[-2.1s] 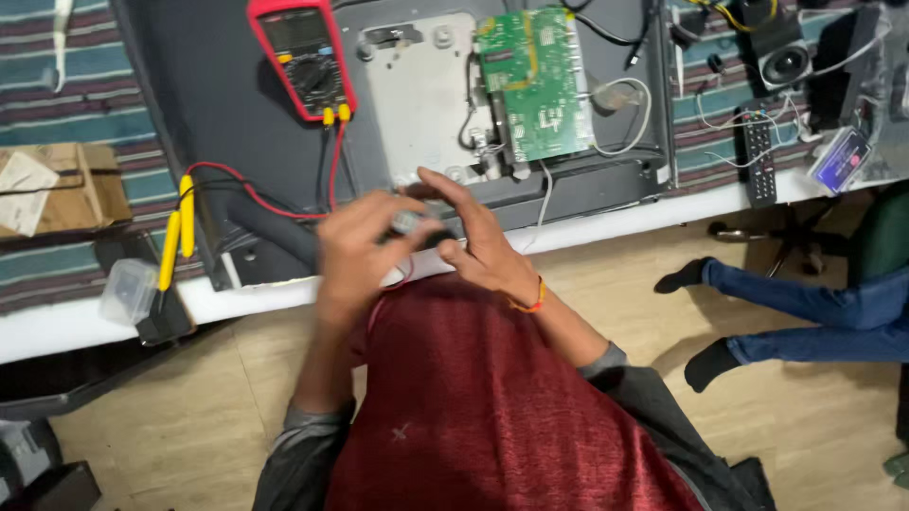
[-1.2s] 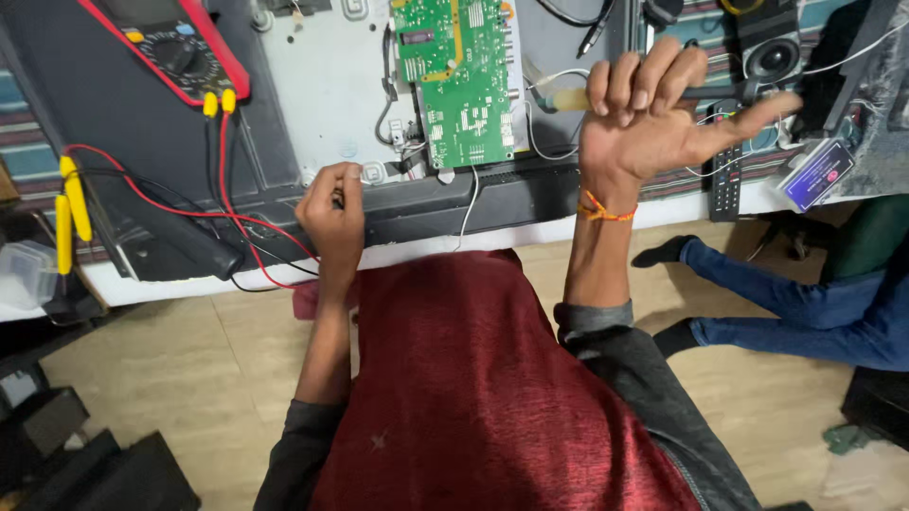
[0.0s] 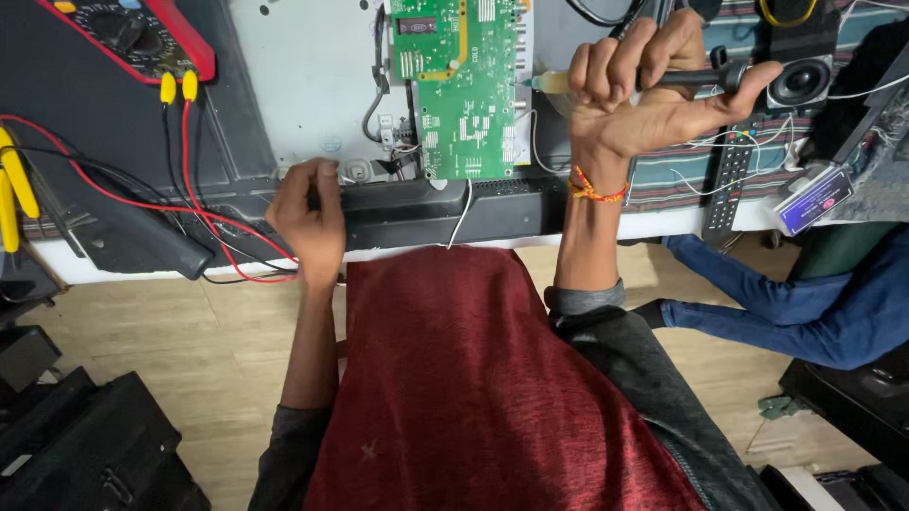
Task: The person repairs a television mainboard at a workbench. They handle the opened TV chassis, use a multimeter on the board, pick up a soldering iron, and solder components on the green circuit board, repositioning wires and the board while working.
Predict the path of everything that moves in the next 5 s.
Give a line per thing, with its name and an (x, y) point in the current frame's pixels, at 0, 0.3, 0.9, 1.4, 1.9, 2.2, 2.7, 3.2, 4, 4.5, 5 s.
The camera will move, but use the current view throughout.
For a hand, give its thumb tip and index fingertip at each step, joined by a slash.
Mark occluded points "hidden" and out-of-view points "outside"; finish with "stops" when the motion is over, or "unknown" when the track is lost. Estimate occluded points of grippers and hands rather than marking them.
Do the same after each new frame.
flux syringe with black plunger: (632, 81) (625, 94) (623, 104) (626, 102) (665, 112) (663, 116) (656, 106) (628, 110) (626, 96) (631, 95) (640, 93)
left hand: (325, 164)/(327, 165) (333, 173)/(334, 172) (341, 176)/(342, 180) stops
right hand: (794, 84)/(660, 78) (770, 101)/(652, 93) (759, 109)/(650, 100) (763, 109)/(652, 97) (813, 136)/(696, 107) (801, 135)/(693, 108) (796, 132)/(686, 97) (772, 128)/(658, 112) (770, 119)/(656, 96) (777, 114)/(653, 96) (785, 114)/(664, 92)

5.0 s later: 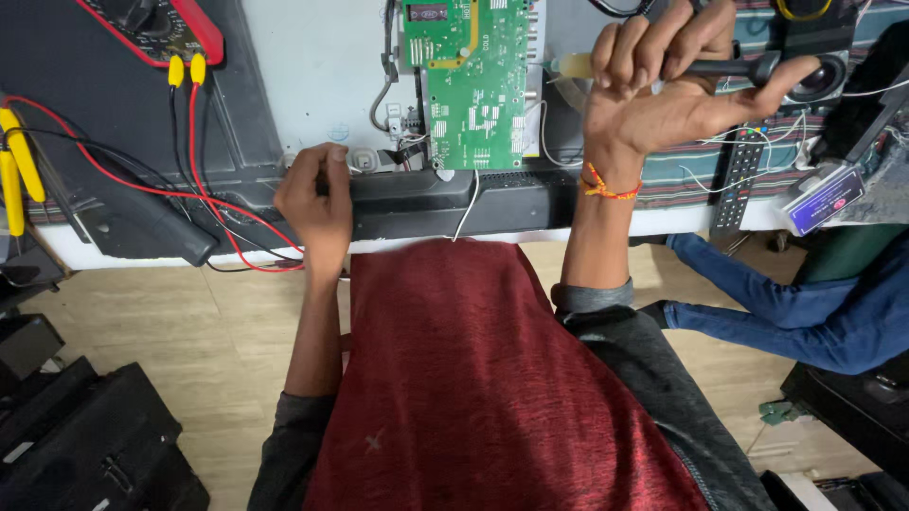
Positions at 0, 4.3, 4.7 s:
left hand: (335, 149)/(337, 153) outside outside
right hand: (815, 89)/(683, 65) outside unknown

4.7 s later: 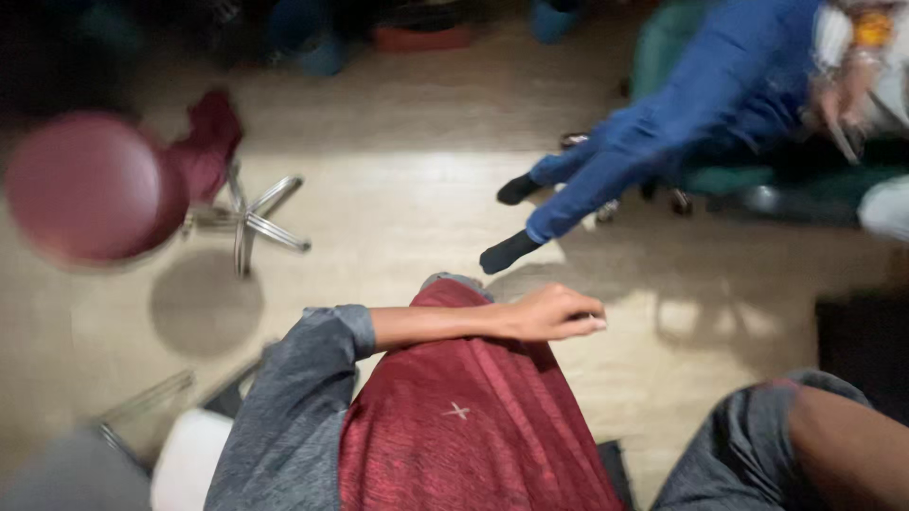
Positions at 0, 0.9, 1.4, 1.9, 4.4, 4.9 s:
left hand: (596, 327)/(595, 321) (421, 235)/(426, 232) (318, 187)/(330, 191) (351, 137)/(362, 145) outside outside

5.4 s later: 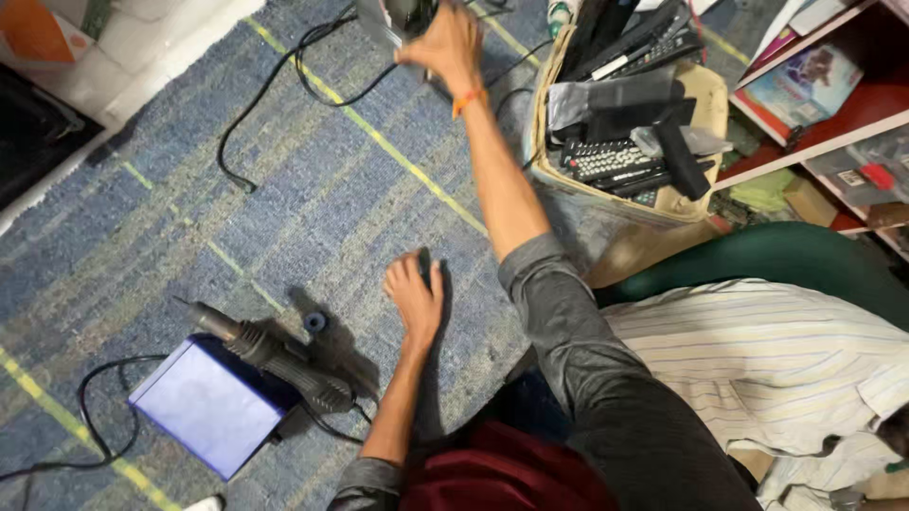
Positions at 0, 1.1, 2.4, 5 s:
cardboard box of remote controls: (629, 125) (632, 151) (648, 170) (581, 209)
left hand: (435, 261)/(417, 247) (452, 134)/(421, 109) (461, 108)/(382, 107) unknown

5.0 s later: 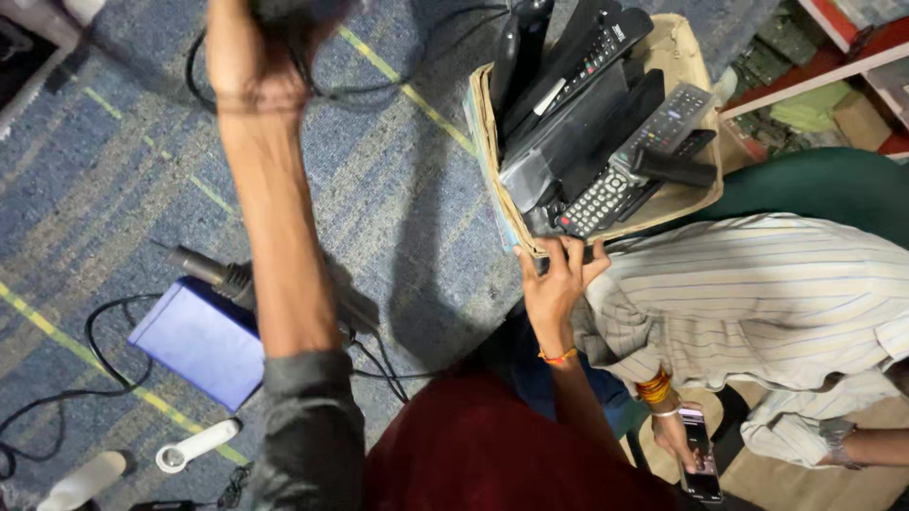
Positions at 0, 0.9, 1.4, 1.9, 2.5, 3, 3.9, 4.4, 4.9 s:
metal soldering iron stand: hidden (411, 269) (406, 270) (397, 279) (341, 405) (341, 405) hidden hidden hidden
grey soldering iron: hidden (425, 284) (441, 279) (419, 296) (402, 397) (370, 383) outside outside outside
cardboard box of remote controls: (596, 135) (614, 106) (614, 99) (614, 99) (614, 99) (614, 99) hidden hidden hidden
right hand: (517, 250)/(534, 244) (523, 259)/(548, 228) (478, 330)/(492, 296) (487, 457)/(502, 456) (456, 456)/(434, 463) (398, 349)/(380, 337) outside outside outside

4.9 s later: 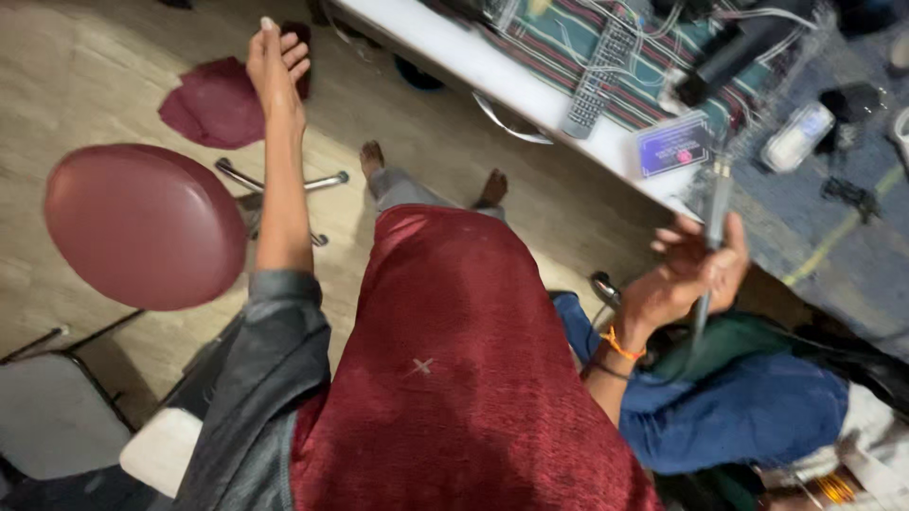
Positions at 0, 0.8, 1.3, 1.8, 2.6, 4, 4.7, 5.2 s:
grey soldering iron: (716, 220) (581, 288) (572, 347) (601, 273) (568, 226) (501, 215) (473, 207) (485, 219)
wooden tool drawer: hidden outside outside (144, 23) stops
thin white cable: hidden outside outside outside (368, 95) outside stops
left hand: (267, 13)/(279, 14) outside outside (225, 43)/(217, 36) (369, 210)/(376, 187) unknown
right hand: (732, 258)/(731, 220) (589, 333)/(600, 303) (581, 373)/(600, 334) (626, 306)/(637, 273) (603, 273)/(615, 238) (537, 255)/(556, 236) (505, 240)/(526, 225) (512, 259)/(535, 244)

